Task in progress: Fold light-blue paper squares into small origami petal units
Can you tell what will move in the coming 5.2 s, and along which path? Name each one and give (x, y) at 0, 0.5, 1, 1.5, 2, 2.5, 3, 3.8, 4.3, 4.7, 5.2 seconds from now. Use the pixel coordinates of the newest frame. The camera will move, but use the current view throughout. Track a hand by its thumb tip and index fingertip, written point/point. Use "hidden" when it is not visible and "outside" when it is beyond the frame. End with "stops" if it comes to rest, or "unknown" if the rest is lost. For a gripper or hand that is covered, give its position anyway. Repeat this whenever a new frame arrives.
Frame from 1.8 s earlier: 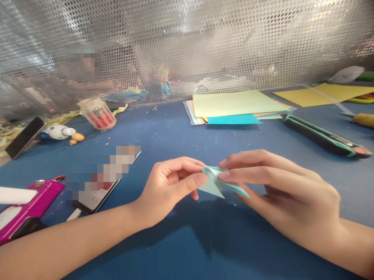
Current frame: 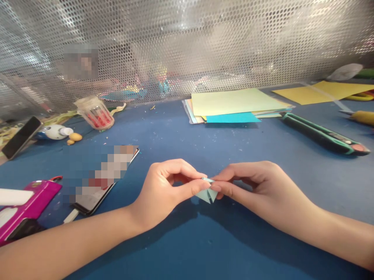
light-blue folded origami paper: (208, 191) (207, 195) (206, 194) (208, 181) (208, 182) (209, 187) (207, 191) (208, 188) (211, 190) (208, 196) (209, 194)
left hand: (209, 185)/(206, 187) (207, 178)/(198, 190) (217, 183)/(207, 182) (215, 191)/(207, 186) (217, 190)/(211, 185) (215, 188)/(210, 186) (207, 195)/(210, 186) (212, 183)/(215, 190) (217, 195)/(225, 193) (213, 181)/(215, 196) (221, 199)/(210, 203)
right hand: (209, 188)/(214, 197) (205, 193)/(215, 203) (205, 191)/(219, 204) (206, 184)/(215, 193) (209, 186)/(218, 197) (209, 195)/(219, 201) (206, 199)/(214, 205) (205, 197)/(216, 204) (206, 193)/(230, 207) (210, 188)/(240, 209) (217, 188)/(239, 218)

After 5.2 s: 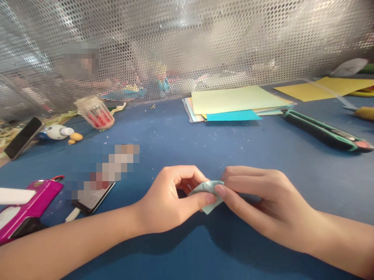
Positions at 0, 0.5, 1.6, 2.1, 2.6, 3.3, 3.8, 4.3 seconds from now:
light-blue folded origami paper: (209, 193) (205, 185) (208, 179) (208, 182) (205, 171) (200, 177) (196, 181) (201, 177)
left hand: (222, 197)/(210, 201) (208, 181)/(201, 183) (215, 187)/(199, 173) (218, 192)/(205, 173) (209, 179)/(202, 165) (210, 189)/(208, 165) (209, 190)/(207, 164) (209, 187)/(211, 156)
right hand: (217, 187)/(240, 216) (210, 185)/(219, 194) (210, 180)/(217, 177) (212, 176)/(219, 176) (209, 181)/(209, 169) (209, 185)/(208, 181) (204, 193)/(210, 191) (209, 191)/(217, 177)

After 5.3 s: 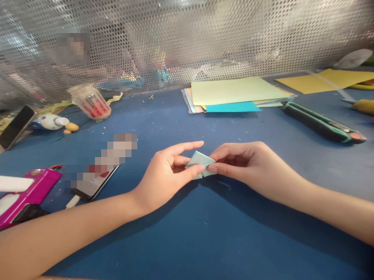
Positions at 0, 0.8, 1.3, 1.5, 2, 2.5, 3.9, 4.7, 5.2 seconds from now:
left hand: (207, 167)/(204, 144) (211, 169)/(207, 147) (211, 167)/(209, 160) (210, 166)/(206, 165) (206, 154)/(205, 153) (200, 151)/(200, 147) (207, 167)/(201, 151) (211, 174)/(204, 173) (204, 154)/(201, 166)
right hand: (204, 172)/(207, 169) (204, 173)/(206, 175) (205, 167)/(205, 167) (203, 167)/(206, 172) (205, 161)/(205, 154) (205, 162)/(208, 166) (204, 168)/(206, 159) (208, 166)/(215, 179) (205, 168)/(206, 152)

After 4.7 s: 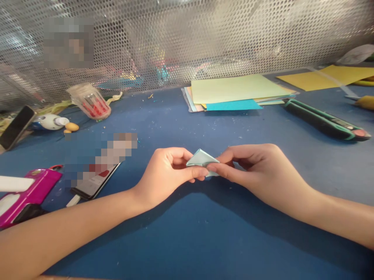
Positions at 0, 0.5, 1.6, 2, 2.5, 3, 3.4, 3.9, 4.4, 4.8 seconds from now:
left hand: (211, 173)/(204, 172) (204, 153)/(202, 165) (205, 154)/(206, 161) (214, 164)/(204, 161) (216, 167)/(200, 168) (212, 164)/(199, 169) (208, 161)/(203, 169) stops
right hand: (208, 165)/(215, 178) (205, 167)/(206, 151) (208, 165)/(205, 170) (209, 159)/(209, 167) (208, 163)/(210, 167) (207, 163)/(213, 155) (207, 166)/(210, 170) (207, 166)/(205, 163) (208, 162)/(210, 171) (208, 160)/(211, 171)

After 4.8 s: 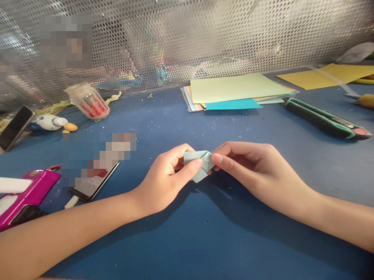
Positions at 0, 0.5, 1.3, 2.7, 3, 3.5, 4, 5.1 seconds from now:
light-blue folded origami paper: (199, 164) (203, 169) (200, 157) stops
left hand: (206, 158)/(201, 170) (208, 162)/(207, 173) (203, 151)/(203, 153) (205, 156)/(205, 148) (206, 162)/(209, 155) (207, 174)/(208, 156) (205, 165)/(206, 146) (209, 164)/(201, 133)
right hand: (207, 160)/(210, 171) (207, 160)/(207, 166) (212, 167)/(212, 165) (216, 168)/(206, 174) (212, 163)/(215, 159) (205, 166)/(201, 161) (211, 165)/(202, 169) (210, 165)/(218, 159)

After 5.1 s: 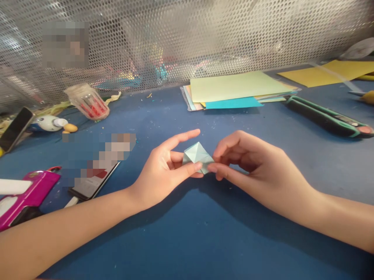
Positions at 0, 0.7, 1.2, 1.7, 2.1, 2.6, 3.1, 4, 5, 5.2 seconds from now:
light-blue folded origami paper: (198, 157) (201, 155) (203, 166) (205, 170) (202, 167) (208, 165) (216, 176) (202, 164) (203, 159) (204, 159)
left hand: (208, 164)/(200, 133) (206, 162)/(198, 178) (210, 172)/(212, 182) (206, 169)/(202, 189) (208, 166)/(201, 184) (206, 165)/(215, 183) (206, 175)/(214, 147) (206, 159)/(202, 146) (211, 166)/(205, 149) (209, 166)/(205, 148)
right hand: (210, 165)/(217, 159) (213, 158)/(213, 158) (216, 166)/(215, 168) (221, 166)/(213, 174) (215, 169)/(207, 163) (208, 169)/(209, 174) (246, 189)/(217, 189) (207, 172)/(207, 166) (206, 171)/(217, 156) (206, 174)/(218, 158)

